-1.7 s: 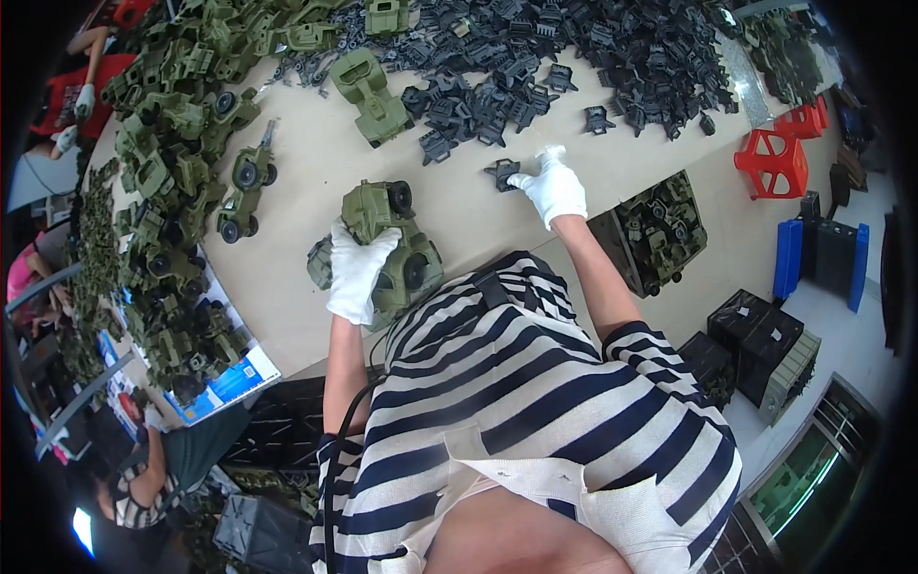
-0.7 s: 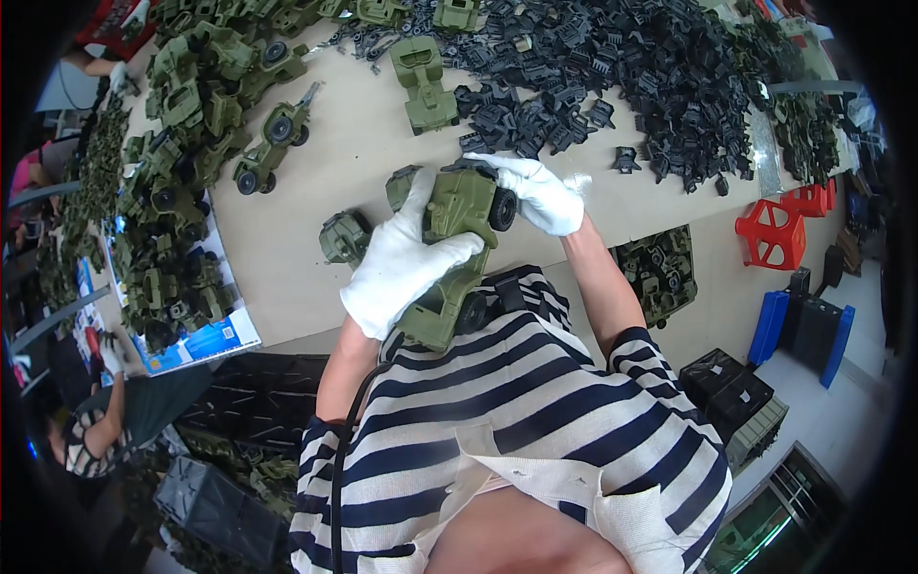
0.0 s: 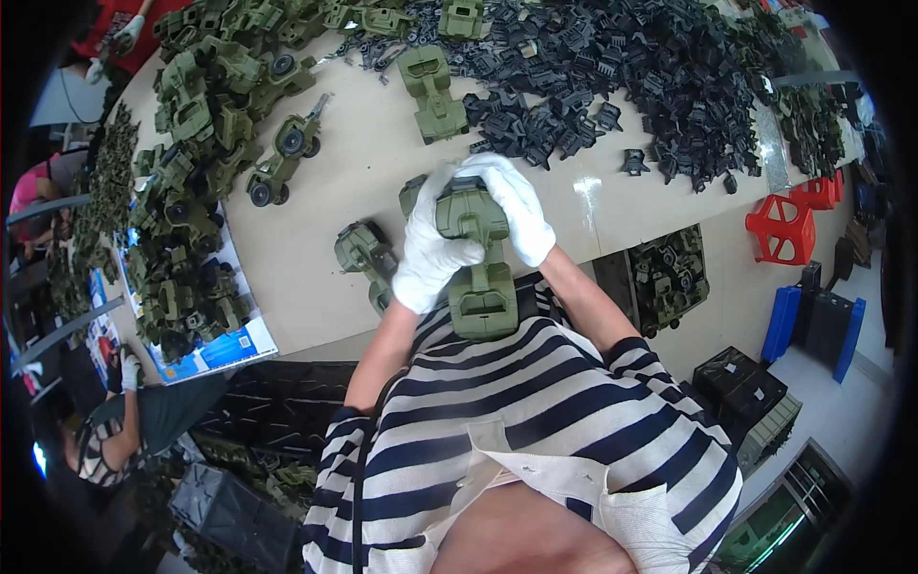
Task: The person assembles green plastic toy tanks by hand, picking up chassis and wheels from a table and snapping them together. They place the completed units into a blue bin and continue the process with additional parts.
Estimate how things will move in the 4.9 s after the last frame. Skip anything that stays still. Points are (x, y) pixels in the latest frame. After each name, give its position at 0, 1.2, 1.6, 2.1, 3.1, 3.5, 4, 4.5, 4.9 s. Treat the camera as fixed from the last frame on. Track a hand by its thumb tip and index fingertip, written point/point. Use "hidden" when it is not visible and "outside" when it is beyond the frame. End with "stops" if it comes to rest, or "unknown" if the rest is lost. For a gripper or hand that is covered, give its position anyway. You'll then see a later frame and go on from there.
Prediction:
green toy jeep: (478, 261) (426, 200) stops
green toy jeep: (432, 93) (430, 101) (410, 121) (437, 190) (479, 271) (478, 269) (476, 253) (467, 275) (470, 273)
black plastic grille piece: (465, 185) (424, 188) (424, 188) hidden hidden hidden hidden hidden hidden
black plastic grille piece: hidden hidden (525, 141) (539, 199) (502, 185) (496, 186) (476, 175) (464, 195) (472, 197)
left hand: (482, 257)/(435, 167) (423, 94)/(447, 74) (407, 145)/(401, 97) (446, 191)/(448, 181) (503, 265)/(478, 216) (505, 258)/(484, 212) (502, 246)/(459, 191) (445, 207)/(448, 194) (458, 210)/(460, 191)
right hand: (482, 189)/(462, 176) (533, 145)/(543, 129) (520, 143)/(536, 124) (544, 186)/(537, 181) (523, 199)/(495, 175) (521, 195)/(497, 175) (469, 229)/(478, 164) (466, 210)/(463, 187) (478, 212)/(476, 189)

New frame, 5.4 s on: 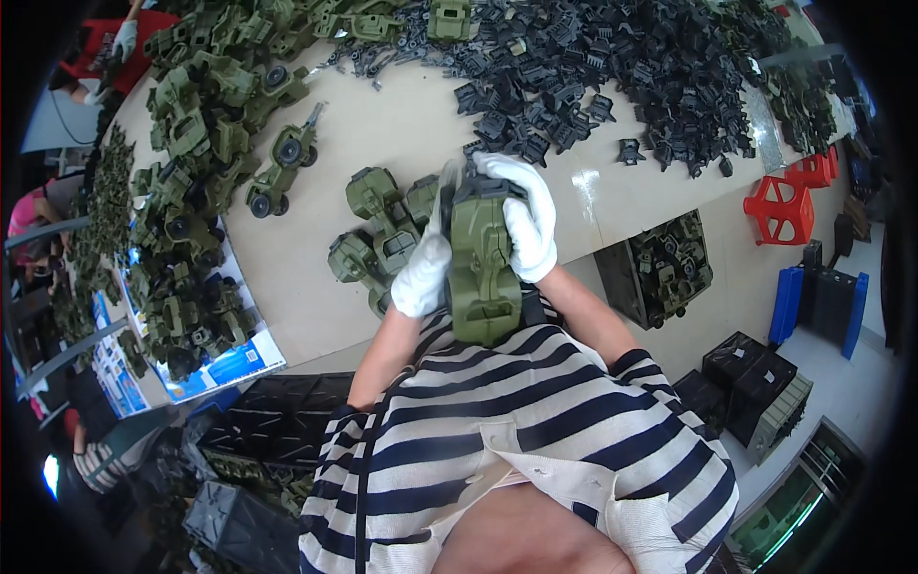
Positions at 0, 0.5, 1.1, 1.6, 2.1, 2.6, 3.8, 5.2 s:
green toy jeep: (485, 264) (494, 264) (512, 267) (489, 266) (489, 278) (486, 278) (504, 304) (506, 228)
green toy jeep: (281, 169) (281, 169) (281, 169) (281, 169) (281, 169) (281, 169) (281, 169) (312, 173)
black plastic grille piece: hidden hidden hidden (521, 175) (520, 176) (518, 184) hidden (481, 187)
left hand: (449, 241)/(443, 169) (518, 299)/(443, 169) (525, 256)/(478, 163) (527, 263)/(511, 176) (528, 265)/(505, 184) (523, 263)/(497, 184) (504, 315)/(537, 232) (290, 169)/(287, 202)
right hand: (502, 206)/(493, 172) (493, 227)/(474, 185) (513, 139)/(503, 140) (547, 185)/(505, 164) (551, 187)/(510, 164) (549, 201)/(511, 175) (530, 217)/(502, 224) (481, 132)/(479, 132)

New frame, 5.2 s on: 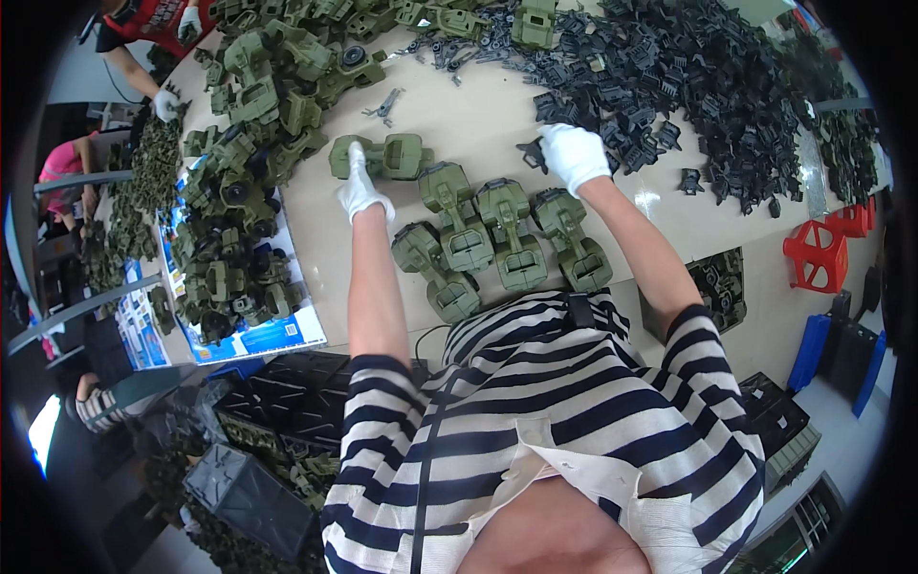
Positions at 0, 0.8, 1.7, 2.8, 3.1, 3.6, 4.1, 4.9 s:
green toy jeep: (380, 156) (438, 197) (571, 279) (547, 297) (509, 231) (537, 170) stops
green toy jeep: hidden hidden hidden hidden hidden (254, 91) (245, 73) (502, 253)
black plastic grille piece: (535, 154) (613, 204) (585, 193) (550, 221) (485, 165) hidden hidden hidden
left hand: (360, 149)/(351, 181) (449, 174)/(410, 138) (597, 274)/(580, 208) (547, 240)/(536, 205) (491, 183)/(476, 163) (291, 101)/(241, 108) (259, 70)/(233, 68) (514, 243)/(506, 204)
right hand: (556, 142)/(554, 141) (612, 221)/(613, 189) (612, 209)/(578, 183) (548, 243)/(556, 203) (557, 172)/(566, 155) (594, 188)/(597, 174) (595, 193)/(592, 174) (611, 216)/(613, 199)

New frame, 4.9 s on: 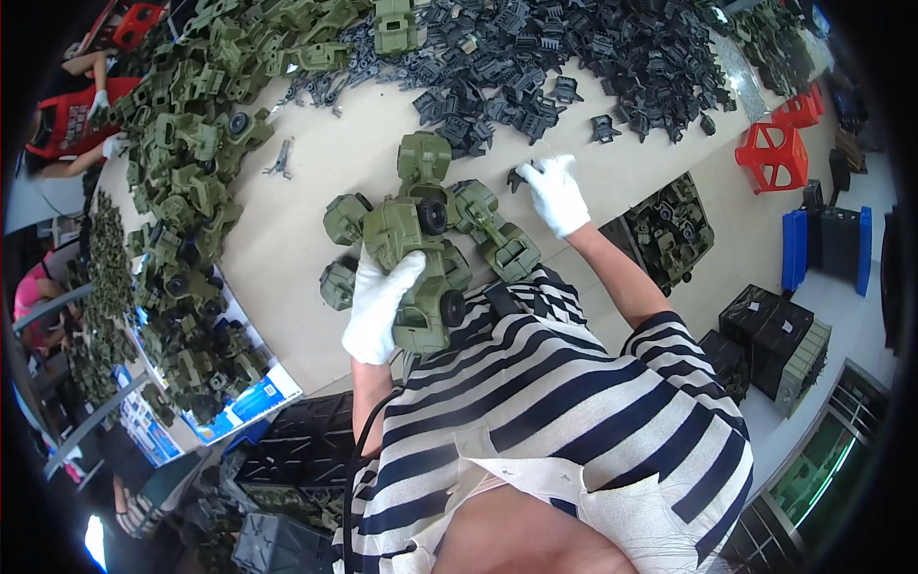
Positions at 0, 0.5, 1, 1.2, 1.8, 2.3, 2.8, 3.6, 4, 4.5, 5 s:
green toy jeep: (412, 273) (427, 292) (450, 300) (449, 303) (535, 327) (555, 370) (659, 343) (722, 291) (696, 237) hidden hidden
black plastic grille piece: (518, 178) (513, 170) (468, 194) (467, 196) (501, 225) (529, 249) (630, 242) hidden hidden hidden hidden
left hand: (419, 259)/(402, 223) (444, 282)/(422, 227) (479, 278)/(464, 222) (479, 276)/(463, 222) (482, 258)/(475, 193) (496, 245)/(505, 218) (619, 240)/(617, 232) (697, 279)/(691, 274) (676, 234)/(666, 221) (688, 292)/(678, 292) (743, 203)/(738, 202)
right hand: (528, 192)/(525, 174) (513, 191)/(509, 166) (493, 198)/(460, 183) (493, 202)/(460, 187) (517, 219)/(501, 209) (524, 263)/(536, 242) (646, 273)/(640, 247) (697, 309)/(698, 307) (704, 383)/(695, 386) (762, 316)/(757, 315) (780, 270)/(774, 272)

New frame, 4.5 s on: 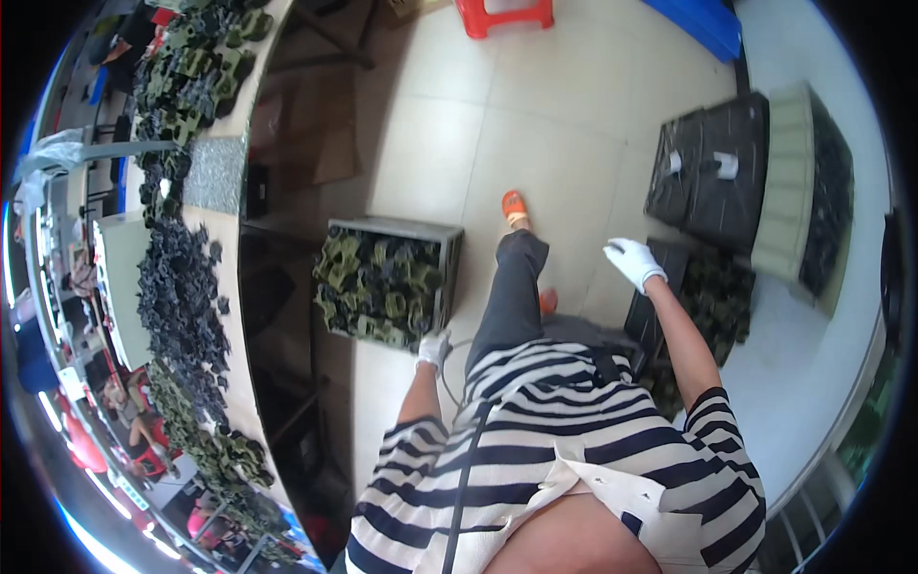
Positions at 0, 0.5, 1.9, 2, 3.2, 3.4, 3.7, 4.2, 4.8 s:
blue plastic bin: (700, 23) (700, 23) (662, 40) (657, 41) (400, 377) (400, 428) (390, 471) (342, 470) (377, 415)
left hand: (448, 331)/(449, 331) (435, 145)/(434, 149) (575, 75)/(568, 89) (566, 77)/(558, 90) (447, 460)/(440, 457) (486, 493)/(483, 486) (468, 516)/(470, 509) (390, 512)/(394, 504) (382, 478)/(390, 470)
right hand: (605, 250)/(611, 242) (617, 112)/(621, 118) (685, 50)/(687, 48) (682, 52)/(682, 54) (478, 361)/(483, 353) (442, 433)/(439, 412) (403, 467)/(418, 458) (343, 452)/(361, 445) (417, 275)/(425, 246)

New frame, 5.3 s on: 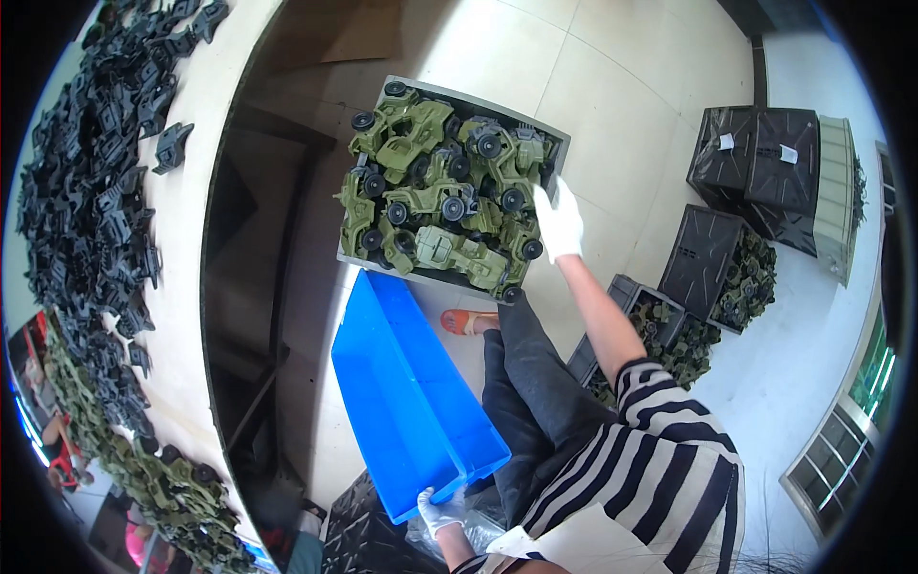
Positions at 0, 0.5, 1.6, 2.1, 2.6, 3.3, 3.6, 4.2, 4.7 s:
blue plastic bin: (412, 395) (404, 373) (406, 271) (425, 269) (446, 231) (445, 156) (432, 163) stops
grey crate of toy jeeps: (452, 189) (453, 191) (511, 159) (514, 102) (516, 29) stops
left hand: (426, 490)/(429, 477) (412, 476)/(413, 465) (456, 393)/(451, 385) (463, 389)/(461, 384) (522, 307)/(531, 300) (452, 359)/(452, 358) (444, 373)/(437, 362) (188, 457)/(191, 465) (174, 454)/(179, 451)
right hand: (539, 197)/(565, 187) (533, 213)/(539, 207) (521, 263)/(506, 262) (494, 200)/(506, 189) (520, 183)/(524, 167) (527, 196)/(532, 188) (471, 282)/(471, 274) (179, 348)/(179, 332) (162, 407)/(175, 382)

